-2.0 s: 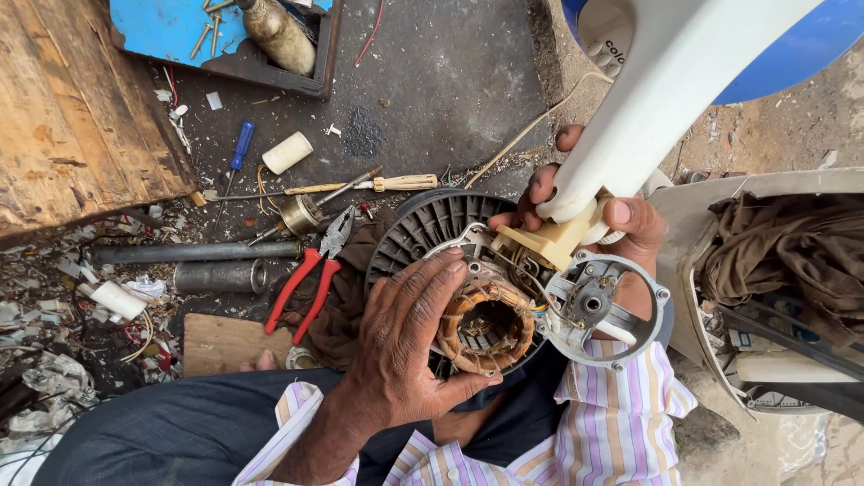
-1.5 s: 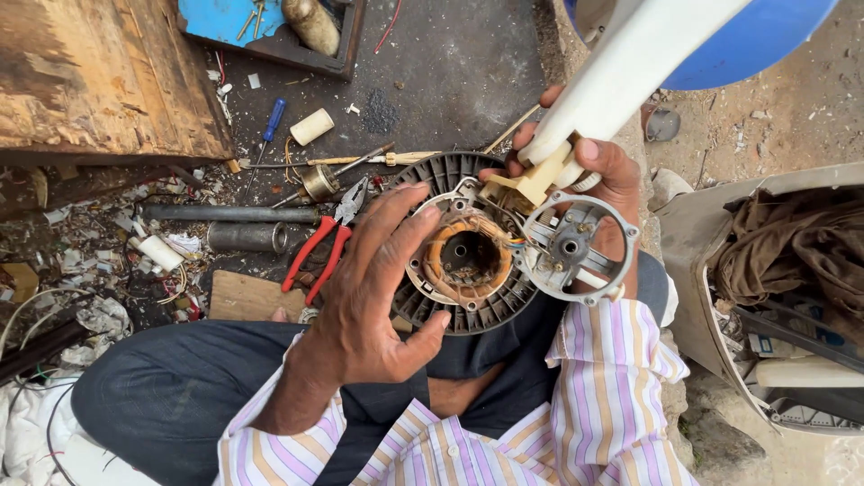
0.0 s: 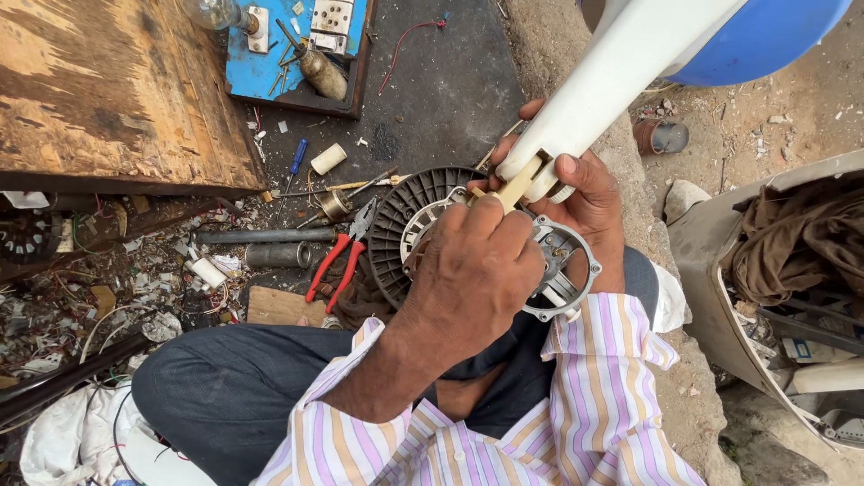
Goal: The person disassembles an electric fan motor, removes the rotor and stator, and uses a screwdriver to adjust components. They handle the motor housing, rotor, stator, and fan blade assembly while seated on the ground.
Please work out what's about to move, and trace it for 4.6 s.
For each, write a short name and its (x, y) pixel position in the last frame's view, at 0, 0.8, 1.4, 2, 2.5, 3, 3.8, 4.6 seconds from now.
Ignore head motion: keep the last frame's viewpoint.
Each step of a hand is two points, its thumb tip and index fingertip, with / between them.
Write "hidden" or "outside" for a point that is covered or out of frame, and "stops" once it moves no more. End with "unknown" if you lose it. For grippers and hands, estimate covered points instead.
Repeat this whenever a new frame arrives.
white and blue table fan body: (628, 61) (620, 73) (625, 68) (633, 59) (628, 78) (632, 88) (631, 70) (654, 7)
metal motor end cover with gearbox: (560, 267) (548, 263) (517, 269) (540, 265) (488, 250) (430, 232) (453, 212) (434, 72)
copper-wound stator: (452, 264) (452, 264) hidden hidden hidden (454, 253) (456, 246) (437, 114)
left hand: (501, 257)/(500, 251) (576, 314)/(578, 280) (458, 275)/(463, 216) (515, 299)/(548, 234) (482, 284)/(478, 224) (444, 271)/(392, 200) (488, 293)/(408, 222) (441, 175)/(367, 73)
right hand: (566, 162)/(528, 107) (562, 169)/(523, 113) (566, 168)/(528, 112) (559, 160)/(529, 108) (579, 154)/(544, 98) (587, 154)/(548, 107) (584, 135)/(540, 99) (536, 41)/(512, 27)

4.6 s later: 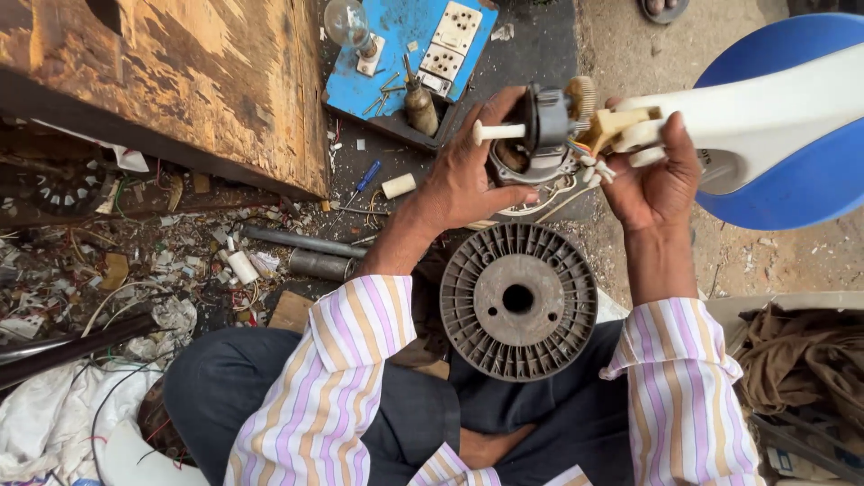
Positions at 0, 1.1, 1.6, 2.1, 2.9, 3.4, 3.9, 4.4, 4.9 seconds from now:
white and blue table fan body: (749, 119) (640, 61) (624, 42) (778, 33) (491, 174) stops
metal motor end cover with gearbox: (544, 121) (477, 120) (470, 111) (480, 109) (455, 133) stops
copper-wound stator: (529, 159) (492, 155) (490, 143) (509, 139) (468, 168) stops
rotor with steel shaft: (390, 219) (390, 219) (390, 219) (391, 215) (392, 209) (515, 335) (508, 318) (452, 348) (441, 385)
left hand: (542, 221)/(522, 113) (493, 178)/(461, 123) (496, 163)/(469, 137) (471, 149)/(472, 145) (406, 230)/(393, 212) (289, 240)/(285, 227) (373, 295)/(366, 299) (362, 299)/(366, 285) (402, 397)/(414, 374)
right hand: (673, 125)/(638, 104) (590, 119)/(568, 122) (581, 117)/(557, 120) (655, 142)/(648, 130) (520, 390)/(553, 350) (497, 324)/(492, 316) (465, 327)/(491, 282) (414, 367)/(439, 311) (421, 404)/(420, 330)

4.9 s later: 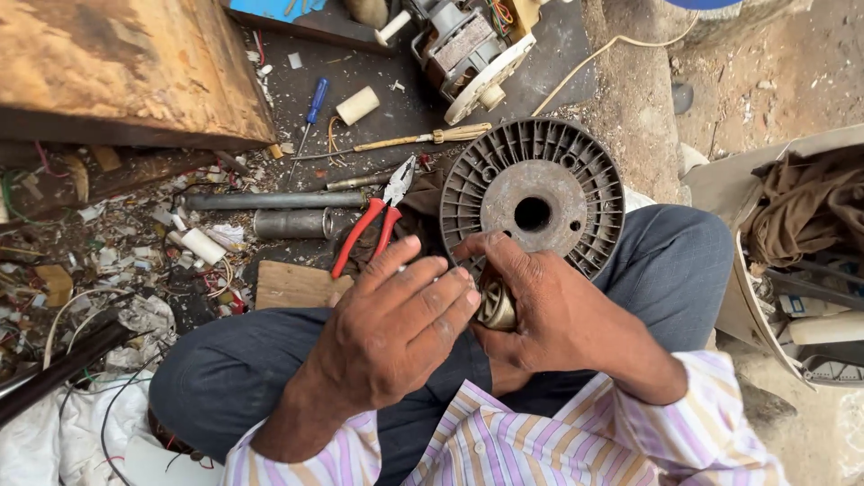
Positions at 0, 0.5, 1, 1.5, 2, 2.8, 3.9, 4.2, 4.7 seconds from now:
rotor with steel shaft: (494, 305) (497, 353) (491, 368) (530, 395) (545, 405) (531, 392) (569, 399) (566, 392) (518, 387)
left hand: (465, 326)/(472, 298) (450, 345)/(459, 334) (444, 372)/(428, 377) (497, 440)/(480, 432) (507, 457)/(500, 450) (480, 409)/(455, 405) (492, 423)/(485, 420) (492, 403)/(480, 400) (482, 402)/(471, 396)
right hand: (481, 329)/(462, 249) (498, 369)/(460, 278) (491, 382)/(453, 306) (534, 448)/(459, 383) (543, 445)/(493, 355) (522, 407)/(507, 328) (552, 440)/(516, 367) (548, 434)/(515, 362) (517, 413)/(488, 332)

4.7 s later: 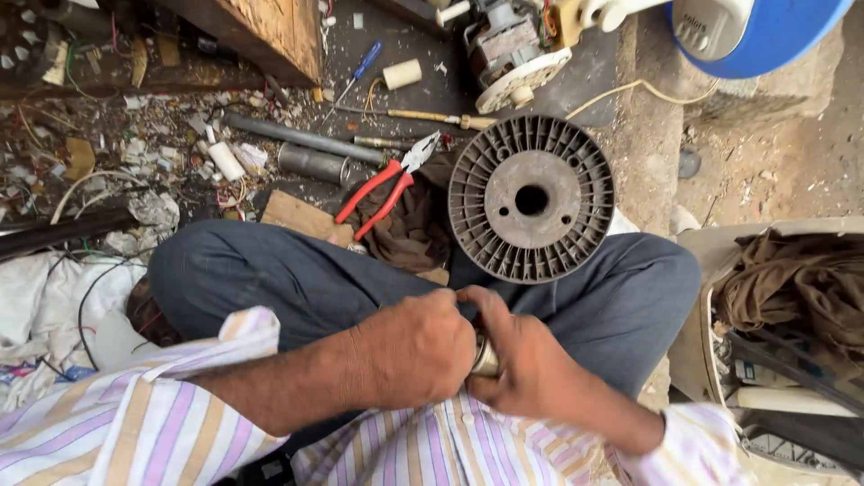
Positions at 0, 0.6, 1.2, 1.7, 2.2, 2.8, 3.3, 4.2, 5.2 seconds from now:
rotor with steel shaft: (483, 354) (505, 347) (522, 344) (504, 340) (524, 212) (539, 245) (549, 268) (541, 262) (544, 252)
left hand: (447, 352)/(439, 346) (445, 356)/(438, 352) (442, 329)/(431, 323) (432, 330)/(426, 325) (449, 242)/(456, 232) (501, 262)/(487, 254) (513, 282)/(513, 292) (499, 284)/(490, 295) (509, 281)/(505, 303)
right hand: (477, 379)/(468, 298) (491, 366)/(488, 293) (500, 383)/(480, 316) (486, 386)/(458, 323) (577, 190)/(515, 177) (572, 194)/(551, 187) (601, 205)/(570, 196) (583, 211)/(558, 190) (589, 200)/(569, 166)

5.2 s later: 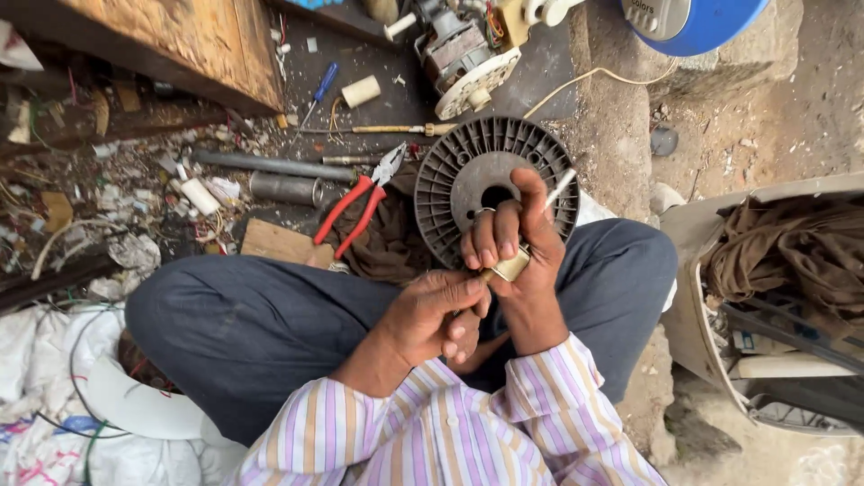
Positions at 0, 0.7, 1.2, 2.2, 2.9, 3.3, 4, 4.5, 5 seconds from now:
rotor with steel shaft: (509, 262) (504, 256) (489, 261) (512, 257) (516, 253) (553, 254) (512, 254) (574, 266) (548, 254)
left hand: (482, 292)/(482, 314) (473, 274)/(452, 284) (465, 287)/(443, 298) (494, 287)/(484, 273) (490, 271)/(489, 274) (496, 272)/(490, 268) (513, 271)/(505, 266) (528, 276)/(525, 264) (517, 274)/(518, 261)
right hand: (545, 205)/(521, 175) (539, 191)/(505, 174) (529, 195)/(496, 173) (554, 200)/(518, 183) (565, 193)/(526, 176) (612, 200)/(573, 174) (557, 220)/(517, 234) (649, 214)/(595, 225) (622, 181)/(573, 213)

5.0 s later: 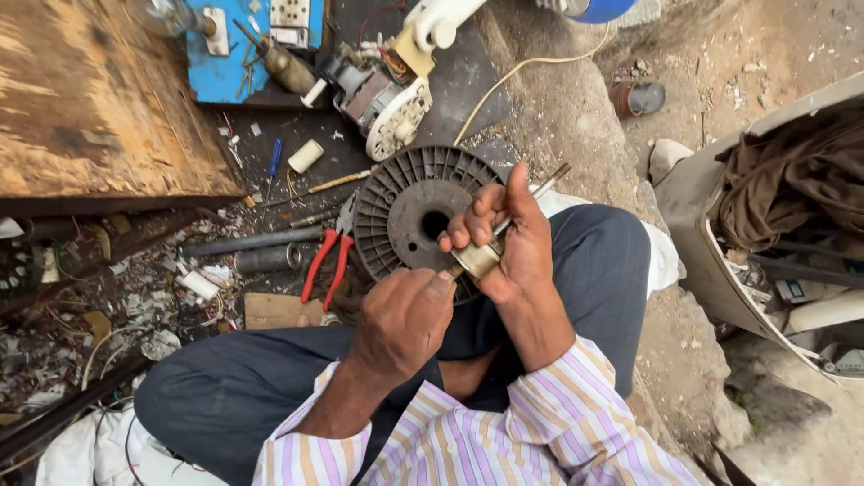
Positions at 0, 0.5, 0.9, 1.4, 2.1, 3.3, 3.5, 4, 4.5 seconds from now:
rotor with steel shaft: (478, 257) (477, 277) (467, 278) (481, 275) (484, 266) (470, 271) (468, 283) (479, 269) (489, 264)
left hand: (444, 283)/(436, 271) (440, 291)/(442, 293) (436, 289)/(440, 290) (428, 297)/(429, 304) (430, 293)/(422, 296) (439, 306)/(430, 305) (451, 315)/(440, 316) (429, 281)/(424, 292) (440, 293)/(429, 289)
right hand: (530, 173)/(485, 214) (555, 196)/(498, 246) (556, 197)/(493, 248) (533, 199)/(480, 236) (528, 191)/(474, 227) (519, 208)/(464, 232) (500, 198)/(462, 227) (534, 190)/(482, 222) (545, 199)/(484, 208)

